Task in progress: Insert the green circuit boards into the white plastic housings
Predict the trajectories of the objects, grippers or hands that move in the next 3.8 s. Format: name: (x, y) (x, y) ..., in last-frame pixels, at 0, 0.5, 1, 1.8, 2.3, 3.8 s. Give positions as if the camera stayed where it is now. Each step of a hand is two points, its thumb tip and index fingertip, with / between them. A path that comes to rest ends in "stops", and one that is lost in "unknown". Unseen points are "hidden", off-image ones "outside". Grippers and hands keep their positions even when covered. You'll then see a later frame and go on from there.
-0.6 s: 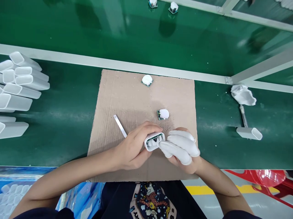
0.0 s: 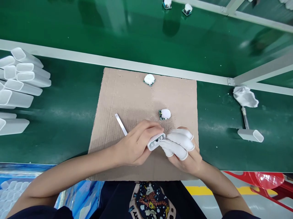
white plastic housing: (156, 141) (156, 140) (153, 142) (153, 148) (153, 145) (153, 144)
green circuit board with white top: (157, 142) (157, 141) (155, 142) (155, 148) (157, 145) (155, 143)
left hand: (155, 143)/(168, 133) (156, 142)/(167, 131) (155, 145)/(166, 136) (153, 145)/(164, 142) (150, 144)/(163, 140) (150, 141)/(159, 137)
right hand: (165, 143)/(161, 145) (166, 144)/(159, 146) (168, 145)/(158, 147) (168, 149)/(161, 153) (168, 148)/(161, 148) (162, 144)/(158, 147)

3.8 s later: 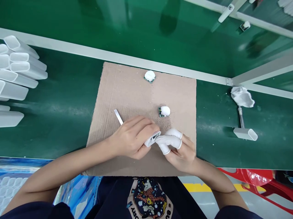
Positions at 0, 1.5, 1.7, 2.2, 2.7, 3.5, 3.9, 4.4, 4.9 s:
white plastic housing: (153, 139) (155, 142) (154, 142) (154, 140) (182, 67) (266, 50) stops
white plastic housing: (10, 119) (10, 119) (10, 119) (10, 119) (10, 119) (8, 118) (23, 116) (42, 105) (143, 117)
green circuit board with white top: (150, 76) (150, 76) (150, 76) (150, 76) (150, 76) hidden hidden (143, 86) (168, 115)
left hand: (150, 136)/(159, 132) (153, 140)/(160, 133) (152, 140)/(160, 133) (150, 139)/(160, 131) (150, 123)/(155, 111) outside (6, 128)/outside (27, 119)/(20, 99) (142, 123)/(151, 108)
right hand: (161, 140)/(157, 143) (160, 146)/(156, 147) (160, 146)/(155, 146) (158, 145)/(157, 143) (172, 69)/(173, 60) (155, 80)/(144, 81) (146, 84)/(153, 83) (135, 90)/(139, 87) (163, 121)/(163, 103)

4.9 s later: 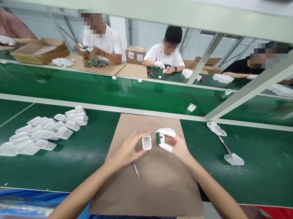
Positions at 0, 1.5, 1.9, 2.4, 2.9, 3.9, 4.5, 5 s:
white plastic housing: (146, 143) (152, 152) (152, 151) (153, 154) (151, 156) stops
green circuit board with white top: (160, 139) (155, 146) (157, 145) (154, 146) (151, 152) (149, 153) stops
left hand: (146, 144)/(151, 134) (154, 156)/(158, 140) (153, 156)/(158, 141) (156, 157)/(160, 157) (153, 159)/(158, 152) (149, 155)/(154, 152) stops
right hand: (158, 143)/(157, 132) (155, 159)/(156, 149) (153, 158)/(156, 145) (152, 157)/(153, 143) (153, 156)/(152, 152) (155, 158)/(151, 158) (155, 160)/(150, 162) (153, 158)/(152, 158)

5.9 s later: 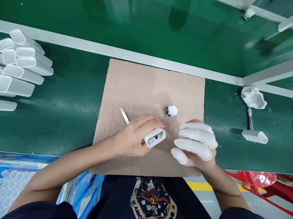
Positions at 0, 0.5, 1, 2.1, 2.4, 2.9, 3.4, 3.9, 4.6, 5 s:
white plastic housing: (155, 137) (153, 139) (151, 139) (181, 47) (204, 61) outside stops
green circuit board with white top: (156, 138) (154, 139) (151, 133) hidden hidden hidden hidden hidden hidden hidden
white plastic housing: (7, 105) (7, 105) (7, 105) (7, 105) outside (59, 105) (155, 106) (159, 117) (159, 129) (157, 124)
green circuit board with white top: (171, 111) (171, 111) (171, 111) (171, 111) (171, 111) (170, 112) (176, 105) (178, 129) (176, 138) (172, 129)
left hand: (156, 133)/(166, 131) (155, 134)/(166, 131) (155, 133)/(166, 128) outside outside (34, 118)/(49, 117) (156, 116)/(162, 106) (161, 124)/(174, 111) (165, 130)/(186, 117) (162, 127)/(178, 115)
right hand: (171, 145)/(173, 143) (176, 143)/(173, 145) (168, 130)/(167, 133) (178, 45)/(179, 40) (186, 72)/(181, 65) (176, 120)/(169, 115) (173, 112)/(171, 102) (177, 137)/(194, 120) (175, 148)/(194, 135) (171, 140)/(184, 127)

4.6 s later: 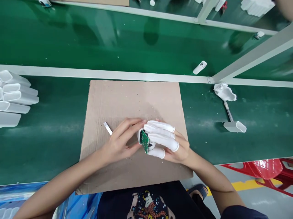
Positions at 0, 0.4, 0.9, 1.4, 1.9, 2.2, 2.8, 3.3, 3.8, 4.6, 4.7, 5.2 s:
white plastic housing: (141, 136) (140, 132) (139, 127) (139, 127) (144, 131) (145, 132) (147, 131) (148, 135) (147, 134) (147, 131) (147, 131) (138, 134)
green circuit board with white top: (146, 142) (144, 134) (144, 130) (143, 130) (149, 135) (148, 135) (149, 133) (149, 136) (148, 136) (148, 132) (147, 132) (136, 135)
left hand: (140, 136)/(150, 121) (140, 134)/(148, 120) (140, 131)/(148, 116) (141, 130)/(148, 116) (143, 133)/(148, 125) (145, 135)/(149, 127) (146, 136)/(151, 127) (145, 139)/(151, 128) (144, 139)/(150, 125) (144, 135)/(150, 123) (144, 136)/(149, 123) (148, 141)/(138, 131)
right hand: (148, 151)/(149, 136) (145, 144)/(145, 131) (146, 139)/(145, 125) (143, 138)/(140, 124) (143, 152)/(139, 119) (140, 151)/(141, 122) (141, 145)/(144, 125) (146, 141)/(141, 126) (146, 141)/(140, 125) (144, 135)/(139, 124) (143, 135)/(139, 125) (146, 142)/(148, 131)

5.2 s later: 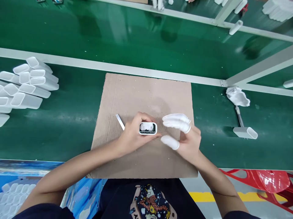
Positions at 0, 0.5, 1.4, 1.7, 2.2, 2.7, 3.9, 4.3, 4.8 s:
white plastic housing: (148, 128) (155, 126) (157, 131) (156, 130) (156, 129) (156, 130) stops
green circuit board with white top: (148, 128) (156, 127) (157, 133) (157, 132) (156, 130) (156, 131) stops
left hand: (160, 135)/(151, 124) (152, 129)/(160, 118) (155, 133)/(165, 122) (154, 133)/(163, 122) (152, 132)/(161, 121) (150, 132)/(161, 122) (153, 134)/(163, 125) (151, 133)/(162, 125) (155, 135)/(165, 125)
right hand: (160, 134)/(164, 124) (160, 129)/(159, 121) (160, 135)/(156, 128) (159, 133)/(157, 126) (159, 133)/(157, 125) (158, 133)/(153, 129) (158, 135)/(155, 129) (159, 134)/(155, 131) (160, 136)/(161, 128)

